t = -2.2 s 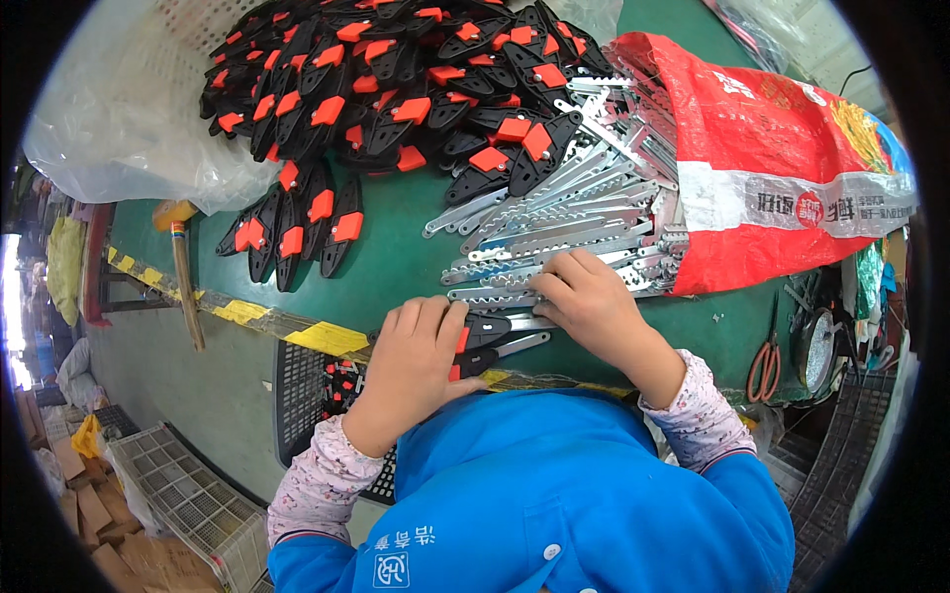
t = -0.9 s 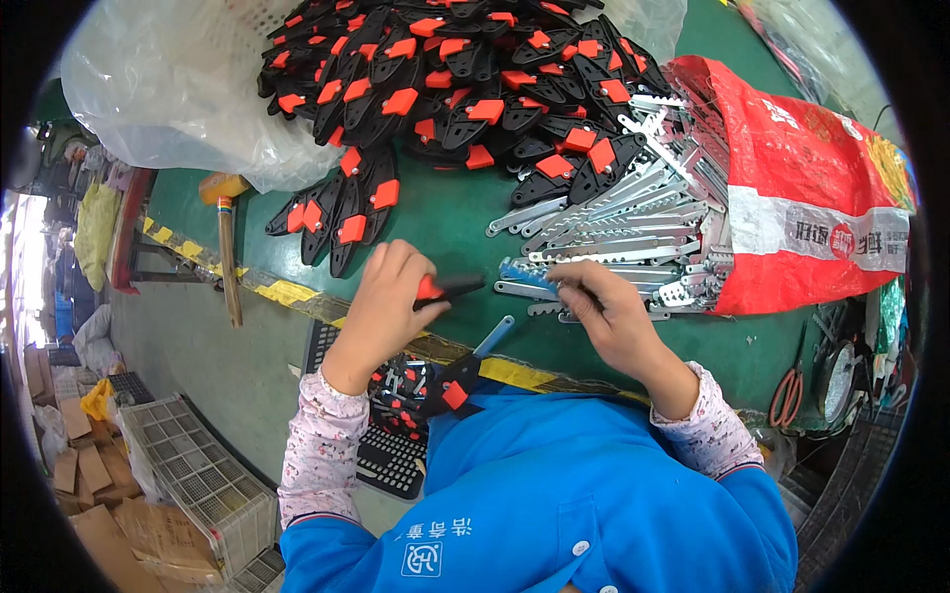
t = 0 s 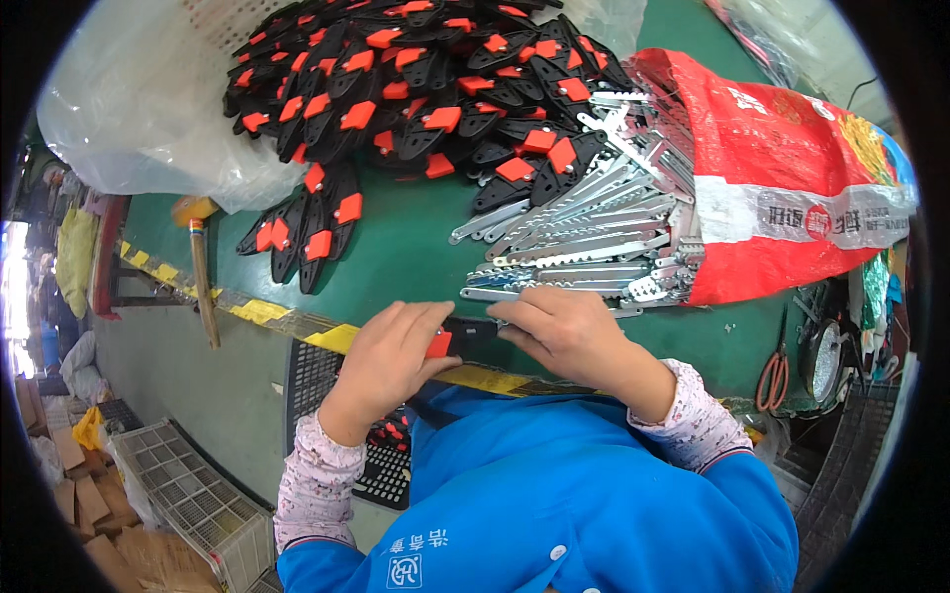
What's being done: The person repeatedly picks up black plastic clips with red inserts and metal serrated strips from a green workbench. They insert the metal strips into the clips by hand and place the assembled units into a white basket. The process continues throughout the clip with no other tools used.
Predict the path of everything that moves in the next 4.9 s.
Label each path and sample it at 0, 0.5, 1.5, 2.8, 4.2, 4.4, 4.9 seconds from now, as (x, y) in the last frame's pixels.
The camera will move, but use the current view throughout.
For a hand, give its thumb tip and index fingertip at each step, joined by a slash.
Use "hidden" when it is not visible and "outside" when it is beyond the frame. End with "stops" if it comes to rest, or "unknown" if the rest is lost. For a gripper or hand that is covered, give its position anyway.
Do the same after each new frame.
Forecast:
black clip with red insert: (451, 339) (451, 353) (483, 376) (474, 362) hidden hidden hidden
black clip with red insert: (564, 163) (564, 163) (507, 318) (445, 325) (483, 369) (474, 371) (474, 371)
black clip with red insert: (315, 245) (315, 245) (315, 245) (315, 245) (315, 245) (315, 245) (402, 288)
serrated metal strip: (506, 329) (511, 334) (536, 366) (544, 346) stops
serrated metal strip: hidden hidden hidden (506, 297) (558, 372) stops
left hand: (447, 361)/(445, 302) (461, 369)/(453, 322) (502, 380)/(482, 352) (435, 341)/(445, 286) (487, 373)/(480, 330) (403, 289)/(374, 259) (408, 306)/(380, 254)
right hand: (506, 333)/(504, 315) (503, 353)/(526, 330) (528, 320)/(516, 297) (521, 315)/(515, 303) (552, 277)/(560, 263) (546, 265)/(553, 248) (572, 253)/(551, 251)

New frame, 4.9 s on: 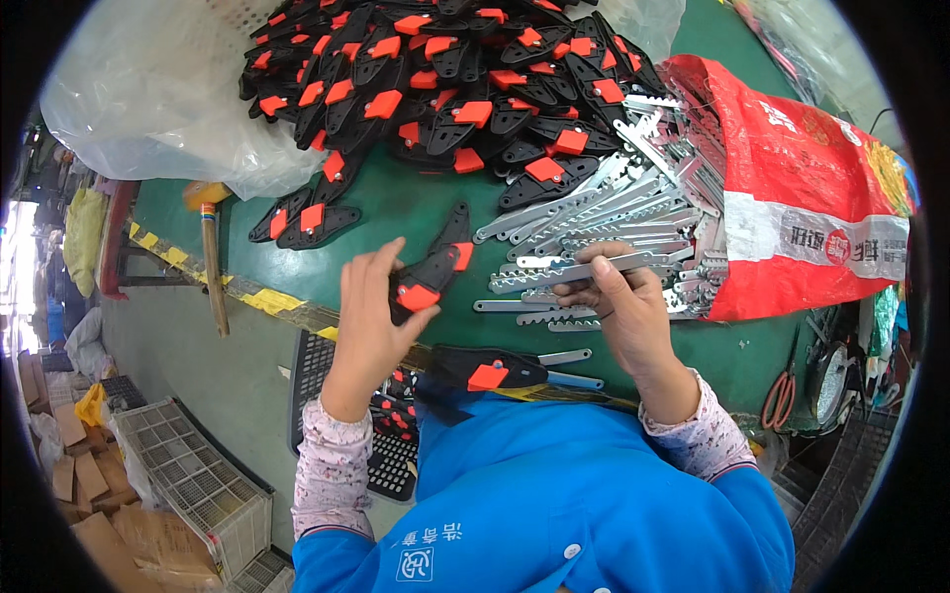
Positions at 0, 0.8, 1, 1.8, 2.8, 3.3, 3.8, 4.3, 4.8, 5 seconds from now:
black clip with red insert: (422, 286) (420, 309) (427, 316) (499, 344) (475, 370) hidden hidden hidden hidden hidden
black clip with red insert: (453, 249) (453, 249) (453, 249) (453, 249) (453, 249) (453, 249) (453, 249) (487, 264) (475, 295) (469, 308)
serrated metal strip: (576, 271) (555, 291) (559, 290) (583, 323) (528, 362) hidden hidden hidden hidden hidden
serrated metal strip: hidden hidden hidden hidden (597, 295) (468, 384) (529, 297) (562, 295) (573, 290) (570, 306)
left hand: (425, 303)/(400, 249) (425, 336)/(422, 278) (441, 339)/(426, 282) (497, 366)/(498, 304) (480, 382)/(479, 351) (482, 383)/(485, 348) (406, 353)/(409, 307) (461, 316)/(462, 267) (454, 301)/(450, 295) (455, 316)/(446, 302)
right hand: (598, 260)/(576, 257) (582, 280)/(564, 273) (586, 280)/(568, 274) (586, 326)/(566, 314) (596, 329)/(603, 318) (486, 378)/(495, 354) (535, 314)/(538, 291) (574, 311)/(576, 290) (584, 309)/(588, 289) (578, 320)/(582, 303)

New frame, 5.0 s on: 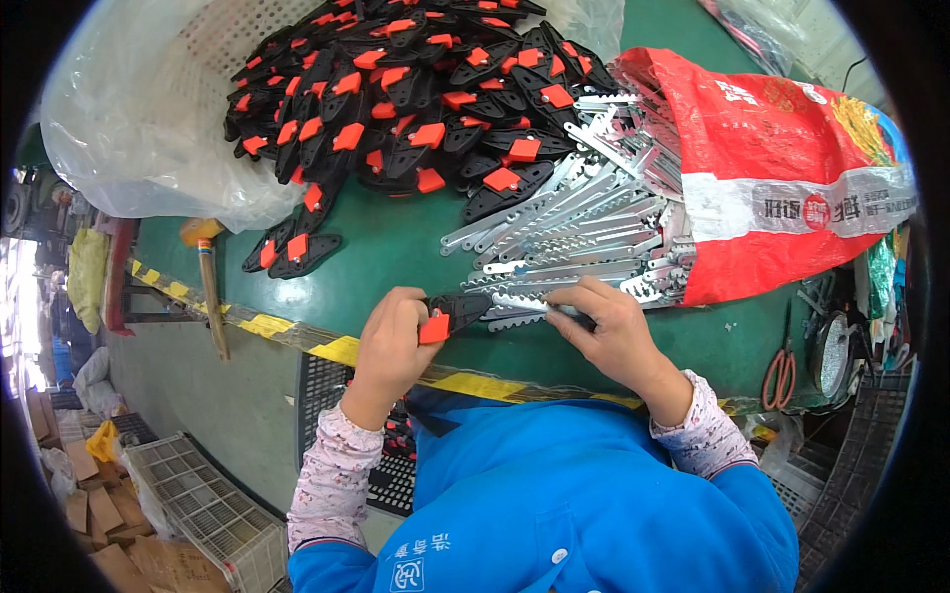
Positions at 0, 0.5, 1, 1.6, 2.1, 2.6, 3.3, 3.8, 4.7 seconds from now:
black clip with red insert: (444, 317) (489, 365) (483, 374) (458, 362) stops
black clip with red insert: (303, 254) (303, 254) (303, 254) (303, 254) (366, 256) (411, 321) (443, 341) (414, 328) (438, 362)
black clip with red insert: (267, 251) (267, 251) (267, 251) (267, 251) (324, 248) (353, 260) stops
serrated metal strip: (537, 305) (542, 331) (545, 354) (514, 341) (527, 356) stops
serrated metal strip: hidden hidden (479, 275) (459, 296) (477, 290) (474, 284) (443, 297) (484, 312) (479, 334)
left hand: (434, 327)/(421, 313) (479, 389)/(485, 338) (485, 395)/(483, 351) (471, 378)/(451, 331) (393, 272)/(343, 235) (423, 333)/(400, 294) (448, 363)/(436, 307) (422, 351)/(412, 301) (460, 376)/(444, 330)
right hand: (550, 319)/(551, 302) (528, 382)/(517, 349) (516, 289)/(510, 270) (511, 310)/(514, 299) (528, 311)/(527, 298) (524, 305)/(519, 289) (476, 319)/(482, 310) (515, 325)/(521, 316) (511, 281)/(503, 267)

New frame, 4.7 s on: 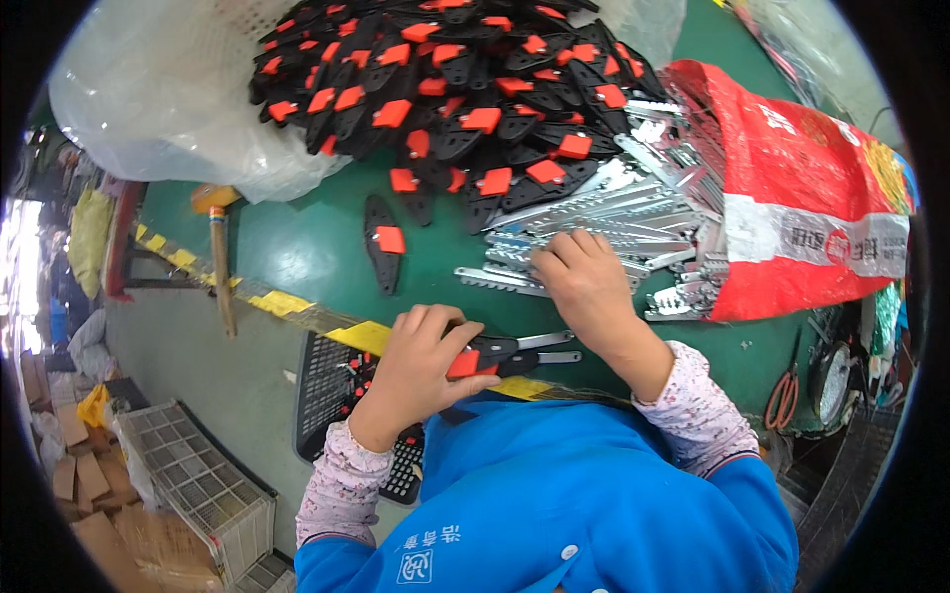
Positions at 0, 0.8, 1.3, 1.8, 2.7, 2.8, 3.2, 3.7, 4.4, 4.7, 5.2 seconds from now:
black clip with red insert: (384, 242) (426, 310) (439, 316) (448, 343) hidden hidden hidden hidden hidden hidden hidden
black clip with red insert: (408, 185) (408, 185) (408, 185) (408, 185) (462, 316) (461, 319) (491, 337) hidden hidden hidden hidden
black clip with red insert: hidden hidden hidden hidden hidden hidden hidden hidden (475, 272) (461, 313) (473, 337)
serrated metal strip: hidden (513, 291) (520, 299) (526, 337) hidden hidden hidden hidden hidden hidden hidden
serrated metal strip: hidden hidden hidden hidden (524, 305) (530, 310) (542, 326) hidden hidden hidden hidden
serrated metal strip: hidden hidden hidden hidden hidden hidden hidden (504, 273) (546, 287) (526, 296) (531, 321)
left hand: (485, 370)/(474, 322) (423, 331)/(429, 278) (445, 342)/(445, 286) (459, 338)/(456, 299) (451, 337)/(460, 277) (456, 344)/(463, 282) (507, 387)/(497, 294) (395, 364)/(383, 322) (454, 276)/(482, 238) (446, 310)/(474, 279) (471, 359)/(484, 295)
right hand: (545, 278)/(540, 263) (528, 297)/(521, 281) (533, 310)/(544, 283) (555, 291)/(555, 275) (522, 311)/(528, 296) (531, 313)/(541, 294) (523, 347)/(527, 320) (508, 282)/(504, 272) (557, 306)/(556, 285) (537, 308)/(535, 290) (546, 322)/(540, 306)

